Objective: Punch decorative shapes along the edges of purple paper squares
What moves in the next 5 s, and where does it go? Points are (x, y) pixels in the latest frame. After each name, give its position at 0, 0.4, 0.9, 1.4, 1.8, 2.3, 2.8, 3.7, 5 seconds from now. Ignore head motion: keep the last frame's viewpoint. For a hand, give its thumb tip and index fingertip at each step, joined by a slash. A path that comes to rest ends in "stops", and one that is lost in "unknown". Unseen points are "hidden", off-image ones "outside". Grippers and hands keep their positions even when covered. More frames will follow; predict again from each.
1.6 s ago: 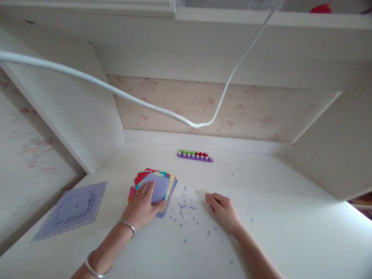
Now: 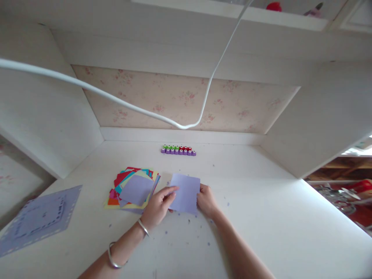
purple paper square: (184, 193) (186, 187) (187, 191) (186, 190) (188, 198) (187, 204) (177, 198) (178, 194) (174, 199)
small purple craft punch: (194, 153) (194, 153) (194, 153) (194, 153) (194, 153) (194, 153) (194, 153) (196, 155) (193, 189)
left hand: (176, 194)/(179, 189) (174, 199)/(179, 187) (178, 202)/(184, 194) (178, 203)/(185, 198) (179, 210)/(187, 205) (185, 221)/(190, 218) (178, 216)/(182, 209) (175, 211)/(182, 203) (179, 214)/(180, 199)
right hand: (191, 192)/(186, 192) (199, 178)/(192, 186) (196, 180)/(196, 176) (194, 182)/(193, 179) (200, 179)/(197, 180) (202, 177)/(197, 180) (191, 179)/(190, 183) (196, 159)/(194, 150) (191, 189)/(190, 187)

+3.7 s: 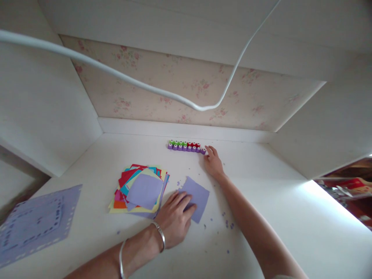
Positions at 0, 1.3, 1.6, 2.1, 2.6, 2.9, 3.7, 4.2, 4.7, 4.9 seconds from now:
purple paper square: (194, 198) (189, 202) (189, 204) (189, 203) (189, 203) (190, 203) stops
small purple craft punch: (205, 152) (206, 191) stops
right hand: (206, 157)/(204, 147) (207, 192)/(203, 189) stops

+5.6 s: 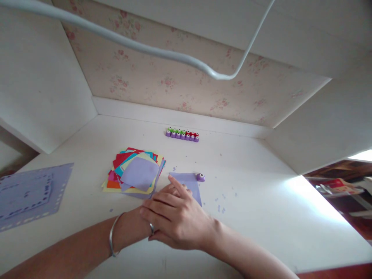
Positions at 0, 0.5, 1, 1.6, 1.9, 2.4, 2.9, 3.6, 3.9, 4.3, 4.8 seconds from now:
purple paper square: (186, 184) (186, 185) (187, 189) (187, 188) (187, 188) (187, 189) (187, 188) (187, 189) (187, 190) (189, 190) (190, 192)
left hand: (191, 204)/(188, 193) (190, 198)/(195, 190) (192, 205)/(194, 188) (191, 202)/(195, 189) (191, 202)/(195, 190) (191, 203)/(195, 190) (191, 203)/(195, 190) (192, 203)/(195, 190) (192, 204)/(195, 191) (191, 193)/(192, 182) (193, 197)/(194, 183)
right hand: (146, 243)/(137, 217) (159, 221)/(151, 209) (203, 177)/(199, 172) (205, 176)/(199, 172) (204, 176)/(199, 173) stops

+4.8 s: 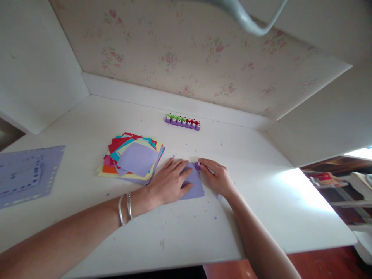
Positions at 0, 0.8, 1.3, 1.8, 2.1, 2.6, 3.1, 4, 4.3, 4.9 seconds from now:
left hand: (192, 184)/(193, 171) (198, 198)/(197, 182) (196, 201)/(198, 185) (196, 200)/(199, 186) (196, 201)/(198, 187) (202, 199)/(202, 182) stops

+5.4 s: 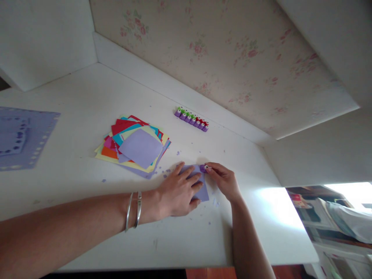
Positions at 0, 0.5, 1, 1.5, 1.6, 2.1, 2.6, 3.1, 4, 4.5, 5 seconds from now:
small purple craft punch: (204, 168) (203, 168) (203, 168) (203, 168) (202, 168) (203, 168) (204, 168) (212, 169) (226, 167) (233, 166) (233, 164)
right hand: (208, 169)/(206, 166) (209, 168)/(205, 165) (209, 168)/(204, 165) (207, 167)/(203, 165) (206, 167)/(202, 165) (204, 168)/(203, 167) (207, 168)/(203, 166) (214, 168)/(209, 166) (227, 169)/(224, 164) (239, 168)/(231, 162) (234, 167)/(229, 159)

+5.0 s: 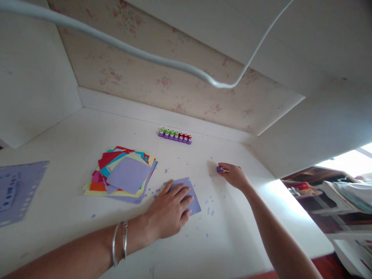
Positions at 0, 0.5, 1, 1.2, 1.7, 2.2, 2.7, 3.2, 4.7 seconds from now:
purple paper square: (184, 196) (184, 196) (181, 194) (182, 194) (182, 196) (179, 201) stops
small purple craft punch: (189, 141) (189, 141) (192, 146) (194, 153) (200, 179) (196, 182) stops
left hand: (192, 212)/(195, 199) (192, 212)/(195, 199) (188, 206)/(191, 198) (186, 198)/(187, 188) (182, 197)/(183, 182) (178, 191)/(182, 185) (179, 186)/(181, 182) (179, 187)/(182, 181) (181, 183)/(181, 177)
right hand: (221, 171)/(216, 165) (207, 157)/(206, 149) (194, 147)/(189, 144) (196, 154)/(192, 153) (204, 181)/(201, 176) (201, 184)/(197, 179) stops

